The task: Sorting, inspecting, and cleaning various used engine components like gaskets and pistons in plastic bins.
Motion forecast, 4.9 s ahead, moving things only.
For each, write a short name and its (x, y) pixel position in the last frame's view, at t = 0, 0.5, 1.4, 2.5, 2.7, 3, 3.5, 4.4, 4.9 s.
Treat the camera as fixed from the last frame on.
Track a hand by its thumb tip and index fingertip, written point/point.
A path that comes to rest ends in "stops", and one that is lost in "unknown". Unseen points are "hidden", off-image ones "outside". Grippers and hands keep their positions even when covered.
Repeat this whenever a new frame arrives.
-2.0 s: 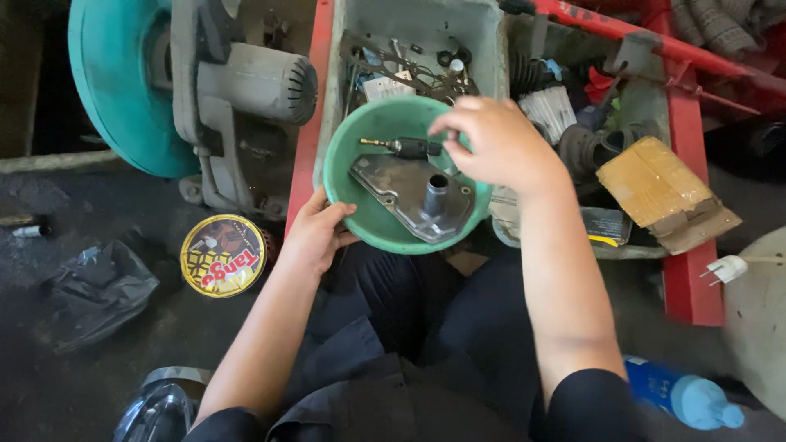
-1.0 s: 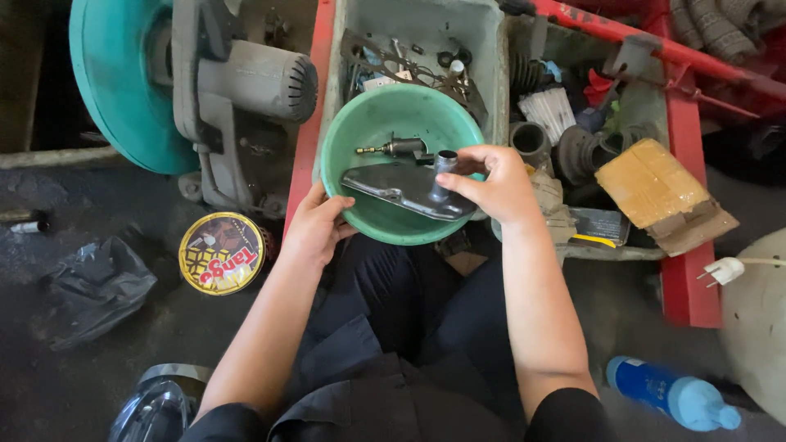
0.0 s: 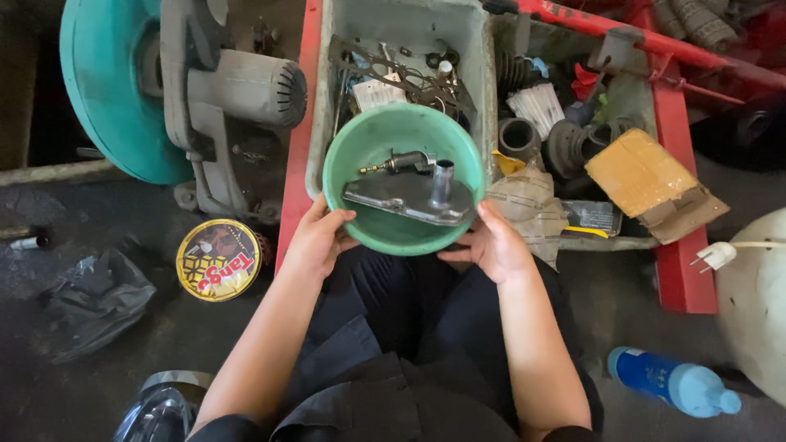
green plastic bowl: (403, 179) (413, 203) (434, 67) (426, 56) stops
cylinder head gasket: (391, 74) (391, 74) (391, 74) (391, 74) (391, 74) (391, 74) (397, 57) (419, 26) (405, 5)
left hand: (350, 214)/(349, 187) (354, 235)/(355, 208) (344, 166)/(319, 136) (352, 165)/(324, 137) stops
right hand: (481, 205)/(461, 194) (490, 227)/(469, 214) (483, 98)/(480, 85) (463, 76)/(456, 72) (462, 80)/(453, 80) (466, 81)/(473, 79) (415, 96)/(416, 93) (430, 84)/(429, 77) (439, 59)/(440, 54)

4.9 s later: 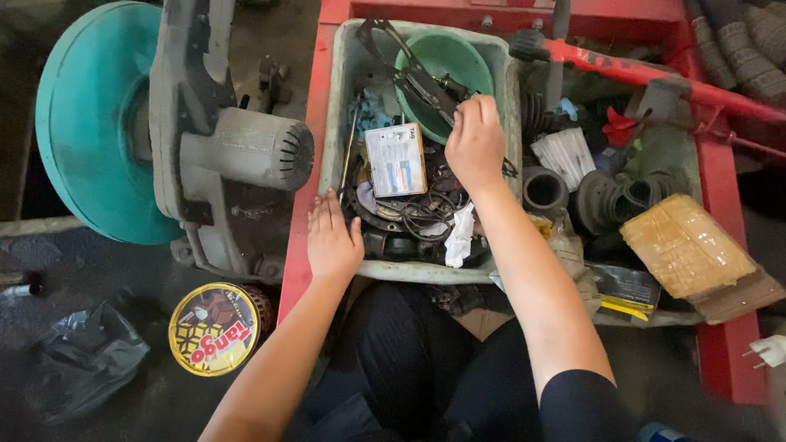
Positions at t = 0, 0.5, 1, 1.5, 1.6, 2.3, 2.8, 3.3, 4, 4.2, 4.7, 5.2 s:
cylinder head gasket: (424, 88) (400, 107) (491, 128) (503, 136) (522, 138) (591, 169) (604, 159) (590, 183) (477, 150) (444, 147) (373, 58) (334, 21)
left hand: (357, 220)/(328, 190) (359, 221)/(330, 191) (360, 220)/(330, 190) (359, 220)/(329, 191) (358, 219)/(328, 191) (357, 221)/(329, 193) (357, 221)/(329, 192) (357, 221)/(329, 192) (359, 220)/(342, 196) (359, 223)/(352, 210) stops
right hand: (459, 115)/(460, 111) (436, 148)/(438, 144) (510, 182)/(518, 180) (517, 195)/(526, 191) (526, 192)/(535, 188) (579, 196)/(587, 189) (584, 206)/(595, 200) (616, 219)/(626, 218) (522, 139)/(535, 136) (491, 115)/(501, 113) (389, 66)/(399, 66) (363, 80)/(366, 66)

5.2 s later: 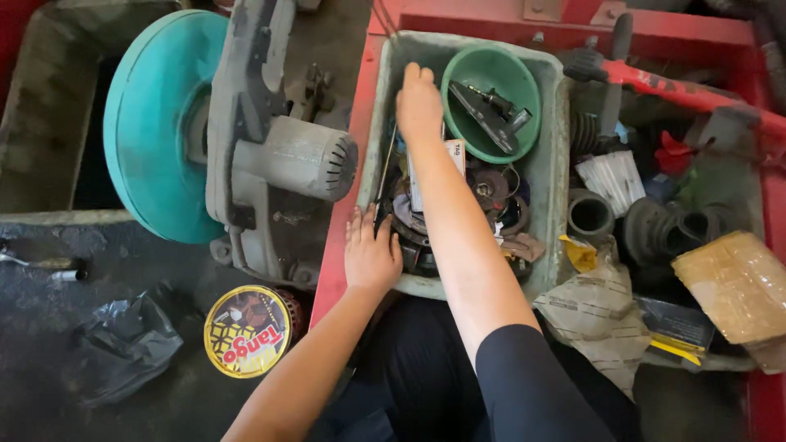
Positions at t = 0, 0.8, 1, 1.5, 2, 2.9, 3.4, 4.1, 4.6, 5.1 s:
cylinder head gasket: (393, 34) (377, 73) stops
dirty checkered rag: (483, 317) (483, 317) (483, 317) (483, 317) (483, 317) (465, 307) (489, 308) (501, 248) (485, 248) (481, 261)
crumpled printed brown paper: (596, 313) (596, 313) (596, 313) (582, 330) (569, 317) (591, 301) stops
left hand: (395, 238)/(387, 216) (395, 238)/(387, 218) (394, 232)/(386, 213) (397, 235)/(383, 214) (410, 256)/(410, 240) (415, 249)/(407, 227) (417, 249)/(408, 224) (421, 248)/(410, 219) (463, 264)/(459, 226) (411, 253)/(407, 225)
right hand: (407, 90)/(411, 76) (454, 135)/(457, 123) (493, 213)/(495, 203) (560, 343)/(576, 284) (547, 366)/(567, 311) (481, 320)/(481, 318) (522, 307)/(526, 299) (503, 259)/(542, 236) (494, 254)/(498, 235) (497, 281)/(493, 257)

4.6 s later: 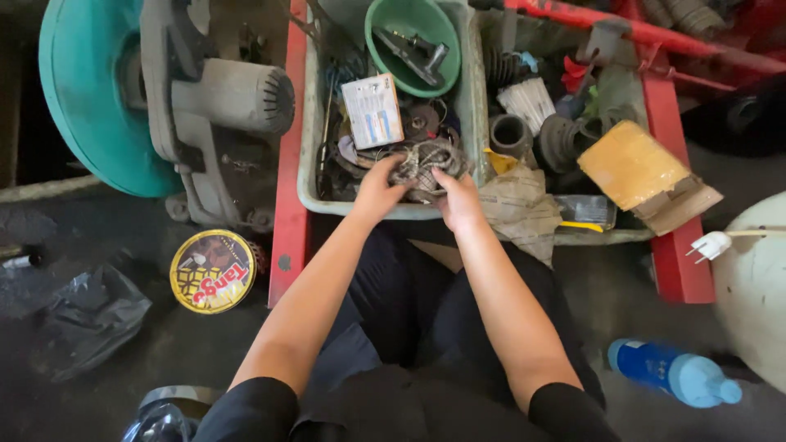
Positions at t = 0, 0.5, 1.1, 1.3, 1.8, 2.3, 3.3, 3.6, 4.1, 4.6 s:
dirty checkered rag: (429, 168) (431, 188) (440, 190) (438, 194) (436, 186) (430, 134) stops
left hand: (411, 183)/(403, 151) (367, 187)/(361, 163) (367, 202)/(353, 154) (368, 201)/(353, 153) (371, 196)/(352, 146) (354, 212)/(332, 166) (356, 238)/(341, 202) (359, 223)/(345, 186) (354, 212)/(337, 177) (387, 125)/(360, 88)
right hand: (436, 171)/(438, 157) (447, 205)/(440, 184) (442, 218)/(438, 197) (444, 220)/(440, 195) (448, 205)/(442, 185) (463, 169)/(454, 127) (458, 178)/(452, 134) (454, 177)/(446, 132) (453, 171)/(443, 130) (432, 121)/(427, 73)

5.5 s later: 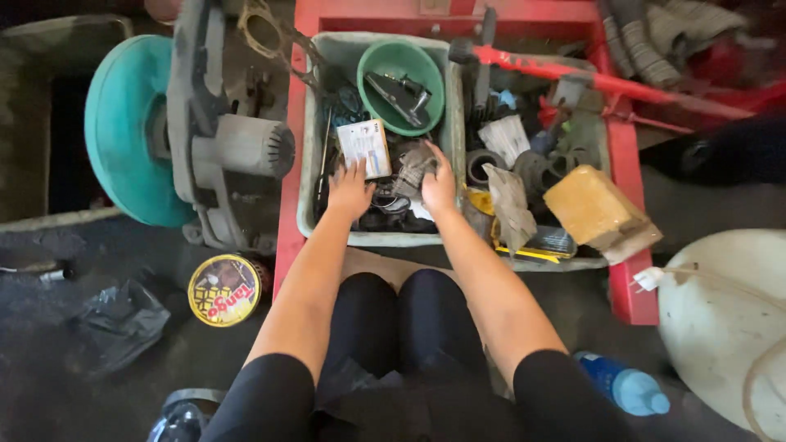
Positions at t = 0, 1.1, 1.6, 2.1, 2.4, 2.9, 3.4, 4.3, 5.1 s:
dirty checkered rag: (415, 172) (424, 213) (426, 215) (430, 210) (414, 231) (414, 255) (418, 272) (406, 265) (405, 258)
left hand: (374, 186)/(361, 157) (372, 191)/(376, 183) (371, 187)/(373, 181) (366, 203)/(360, 202) (366, 226)/(360, 224) (374, 258)/(375, 250) (370, 239)/(373, 235) (370, 262)/(370, 228) (370, 252)/(356, 228)
right hand: (431, 175)/(428, 142) (441, 203)/(443, 199) (446, 205)/(442, 200) (464, 212)/(431, 192) (426, 225)/(424, 205) (417, 243)/(414, 225) (429, 252)/(423, 245) (429, 257)/(439, 238) (419, 265)/(431, 243)

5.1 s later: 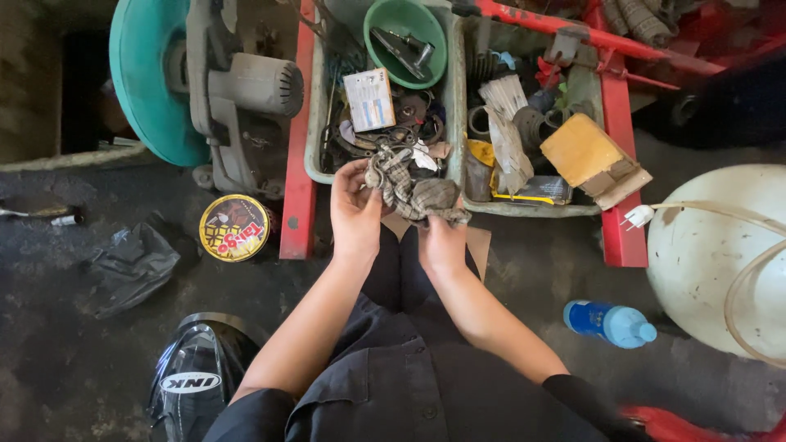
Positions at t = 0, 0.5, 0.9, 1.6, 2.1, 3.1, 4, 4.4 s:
dirty checkered rag: (415, 188) (427, 192) (424, 211) (439, 201) (440, 208) (442, 214) (434, 201) (411, 216)
left hand: (381, 187)/(367, 164) (386, 200)/(381, 166) (392, 179)/(402, 160) (389, 181)/(404, 176) (378, 171)/(394, 167) (381, 166)/(393, 169) (364, 159)/(377, 156) (369, 163)/(378, 166)
right hand: (428, 205)/(438, 184) (447, 192)/(452, 175) (437, 200)/(437, 183) (460, 187)/(460, 171) (465, 195)/(457, 181) (449, 204)/(448, 181) (467, 186)/(461, 173) (411, 217)/(408, 192)

